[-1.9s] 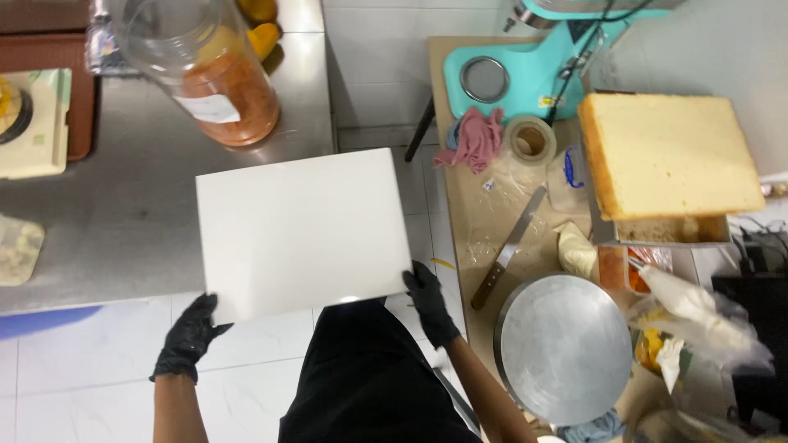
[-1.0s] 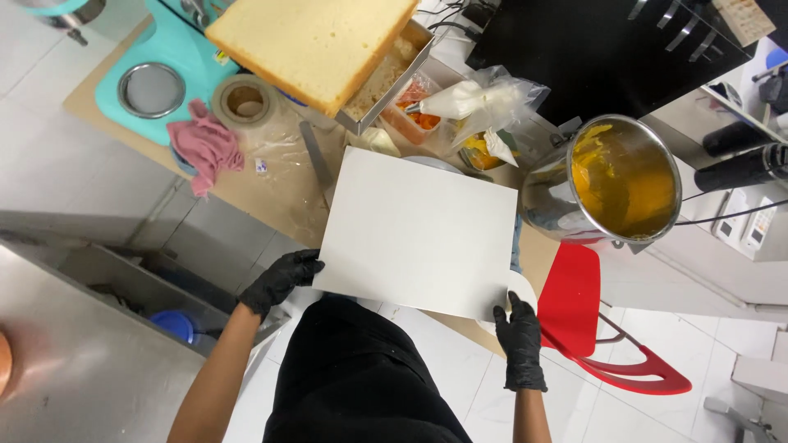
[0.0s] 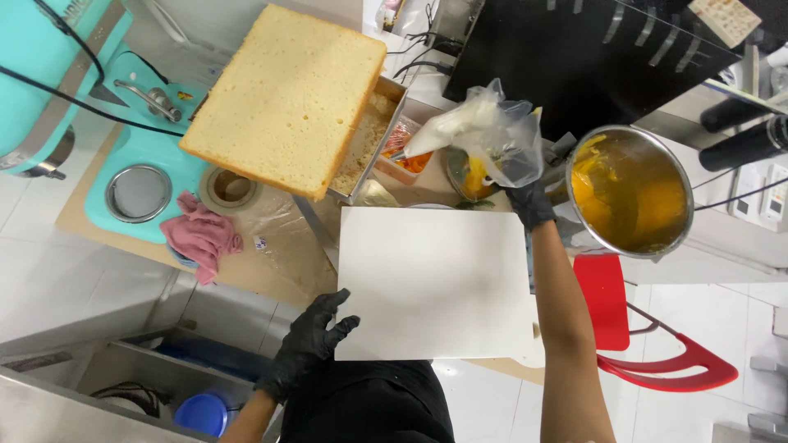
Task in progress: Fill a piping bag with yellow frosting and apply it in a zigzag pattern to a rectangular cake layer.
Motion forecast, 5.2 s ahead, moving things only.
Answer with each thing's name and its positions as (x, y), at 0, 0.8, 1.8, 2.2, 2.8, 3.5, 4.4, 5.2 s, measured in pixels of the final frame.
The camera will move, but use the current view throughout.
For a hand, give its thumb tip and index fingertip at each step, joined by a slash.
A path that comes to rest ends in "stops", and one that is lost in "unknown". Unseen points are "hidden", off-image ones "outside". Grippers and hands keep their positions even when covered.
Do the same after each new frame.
clear piping bag with yellow frosting: (507, 148) (656, 387) (631, 364) (541, 300) (525, 256) (529, 241) (579, 239) (643, 277)
light green spatula: hidden outside outside (657, 245) (674, 185) (633, 193) (770, 192) outside
left hand: (352, 318)/(338, 290) (607, 365)/(616, 371) (597, 366)/(596, 333) (523, 315)/(521, 279) (521, 238)/(528, 231) (533, 228)/(526, 209) (592, 234)/(589, 209) (655, 305)/(665, 254)
right hand: (494, 170)/(498, 156) (713, 419)/(674, 393) (736, 311)/(675, 308) (622, 203)/(603, 216) (679, 193)/(678, 191) (592, 206)/(598, 203) outside outside

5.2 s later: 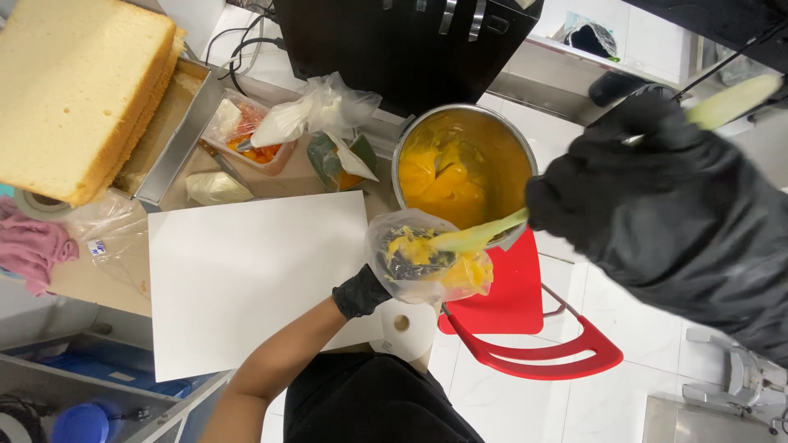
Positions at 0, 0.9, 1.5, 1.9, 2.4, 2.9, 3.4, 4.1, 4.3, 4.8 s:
clear piping bag with yellow frosting: (428, 258) (392, 244) (385, 238) (406, 215) (421, 232) (414, 245) (440, 194) (553, 107) (545, 110) (528, 171)
light green spatula: (523, 218) (464, 181) (493, 156) (508, 179) (441, 256) (579, 155) (539, 190) (466, 252) stops
left hand: (442, 287)/(448, 233) (378, 226)/(396, 219) (363, 216)/(381, 214) (416, 215)/(427, 175) (431, 251)/(442, 227) (399, 228)/(422, 210) (408, 199)/(433, 161) (468, 116)/(480, 90) (497, 97)/(514, 78) (519, 159)/(541, 129)
right hand: (546, 197)/(564, 185) (465, 192)/(460, 188) (538, 157)/(526, 160) (563, 163)/(552, 151) (492, 219)/(491, 209) (659, 158)/(653, 155) (496, 220)/(489, 195) (738, 87)/(707, 71) (571, 164)/(556, 115) (530, 144)/(518, 120)

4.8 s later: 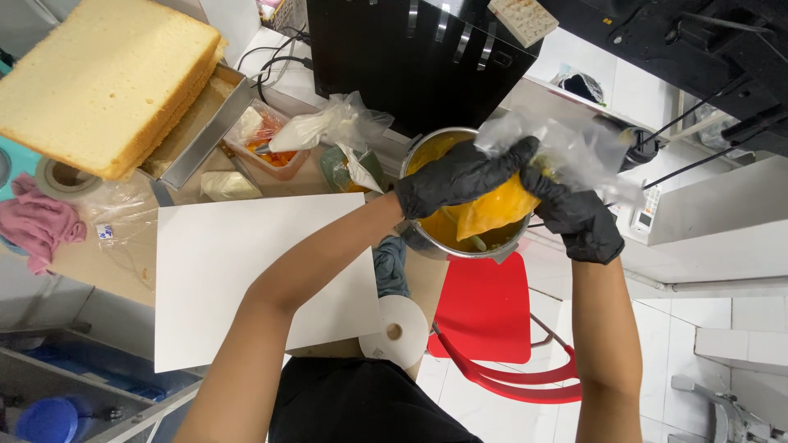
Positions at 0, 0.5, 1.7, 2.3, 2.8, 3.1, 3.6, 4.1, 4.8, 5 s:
white rectangular cake board: (265, 278) (265, 278) (265, 278) (265, 278) (265, 278) (265, 278) (285, 260) (306, 264) (293, 264) (301, 262)
clear piping bag with yellow frosting: (523, 185) (546, 180) (520, 178) (514, 195) (529, 238) (497, 281) (381, 298) (258, 238) (282, 219) (234, 261)
left hand: (516, 175)/(535, 152) (502, 179)/(511, 153) (493, 226)/(512, 168) (493, 240)/(501, 194) (516, 260)/(500, 256) (472, 318)/(463, 249) (194, 310)/(172, 298) (214, 306)/(229, 301) (204, 295)/(217, 294) (202, 295)/(215, 294)
right hand: (526, 157)/(516, 139) (579, 134)/(556, 143) (524, 134)/(508, 168) (522, 155)/(509, 188) (577, 184)/(561, 221) (515, 268)/(485, 253) (416, 265)/(401, 288) (282, 210)/(270, 230) (296, 200)/(290, 213) (254, 238)/(241, 258)

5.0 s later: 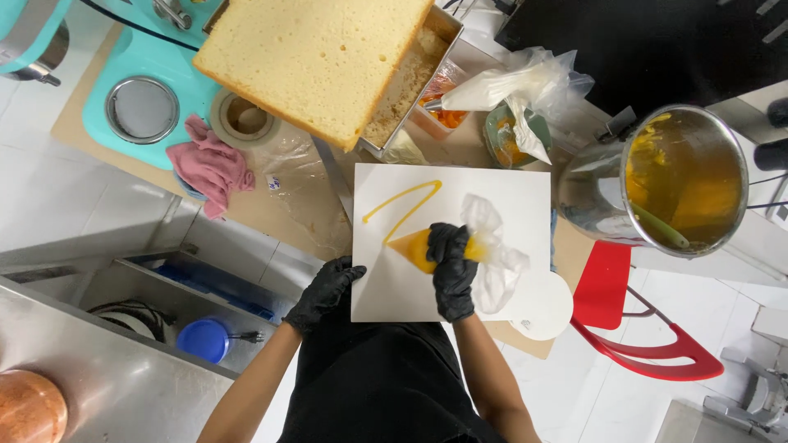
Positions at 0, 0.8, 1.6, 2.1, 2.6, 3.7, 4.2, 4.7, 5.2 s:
clear piping bag with yellow frosting: (441, 250) (481, 286) (522, 303) (570, 281) (570, 323) (568, 245) (475, 267) (464, 305) (713, 303)
left hand: (364, 270)/(369, 268) (355, 271)/(359, 268) (353, 271)/(355, 267) (357, 270)/(361, 269) (354, 268)/(354, 265) (341, 272)/(345, 267) (353, 276)/(359, 273) (346, 272)/(352, 271) (343, 278)/(349, 276)
right hand: (470, 230)/(445, 247) (509, 273)/(483, 289) (555, 293)/(533, 304) (605, 268)/(591, 274) (606, 309)/(585, 320) (603, 231)/(594, 224) (518, 248)/(486, 273) (461, 287)/(447, 299) outside/(759, 341)

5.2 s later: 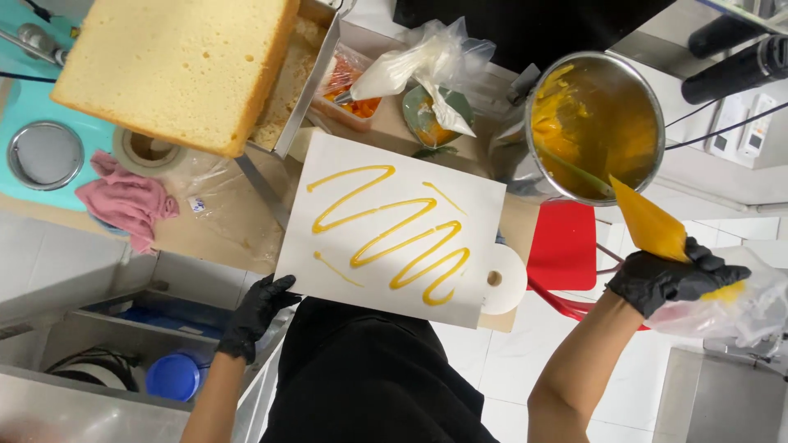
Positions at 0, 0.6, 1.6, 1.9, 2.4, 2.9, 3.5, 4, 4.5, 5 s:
clear piping bag with yellow frosting: (665, 240) (582, 273) (519, 194) (546, 221) stops
pale sponge cake layer: (175, 64) (175, 64) (175, 64) (175, 64) (227, 37) (216, 35) (188, 19) outside (110, 5) (136, 14)
golden-brown sponge cake layer: hidden hidden hidden hidden hidden hidden (303, 29) (288, 48) (286, 9) (402, 53)
left hand: (288, 281)/(298, 277) (276, 273)/(284, 269) (235, 260)/(242, 239) (96, 122)/(63, 111) (152, 7)/(137, 46) (159, 14)/(140, 43) (121, 3)/(140, 17) outside (16, 58)/(52, 33) (48, 48)/(84, 32)
right hand: (746, 274)/(706, 272) (606, 277)/(595, 263) (530, 200)/(521, 200) (507, 175)/(496, 161) (309, 50)/(307, 50) (315, 35)/(302, 38) (312, 60)/(301, 56) (287, 34)/(286, 36) (264, 26)/(263, 24) (416, 46)/(423, 48)

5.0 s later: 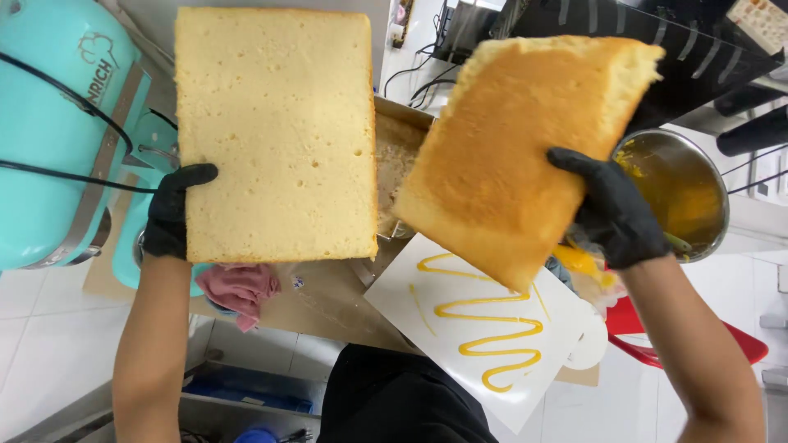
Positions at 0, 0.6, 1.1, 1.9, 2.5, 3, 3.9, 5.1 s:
white rectangular cake board: (478, 314) (478, 314) (484, 303) (529, 319) (529, 319) (529, 319) (529, 319) (520, 315)
pale sponge cake layer: (277, 135) (326, 137) (369, 222) stops
golden-brown sponge cake layer: (527, 158) (628, 360) (556, 313) (502, 300) (502, 298) (495, 297) (493, 291) (479, 294)
left hand: (208, 173)/(227, 153) (273, 137)/(281, 128) (418, 352)/(432, 320) (449, 326)/(443, 316) (446, 328)/(436, 320) (441, 330)/(422, 323) (443, 320)/(424, 314) (434, 321)/(415, 319)
right hand: (550, 156)/(541, 150) (673, 375)/(658, 352) (603, 321)/(583, 294) (537, 264)/(516, 248) (539, 264)/(527, 246) (528, 262)/(522, 243) (519, 254)/(522, 228) (537, 281)/(545, 260)

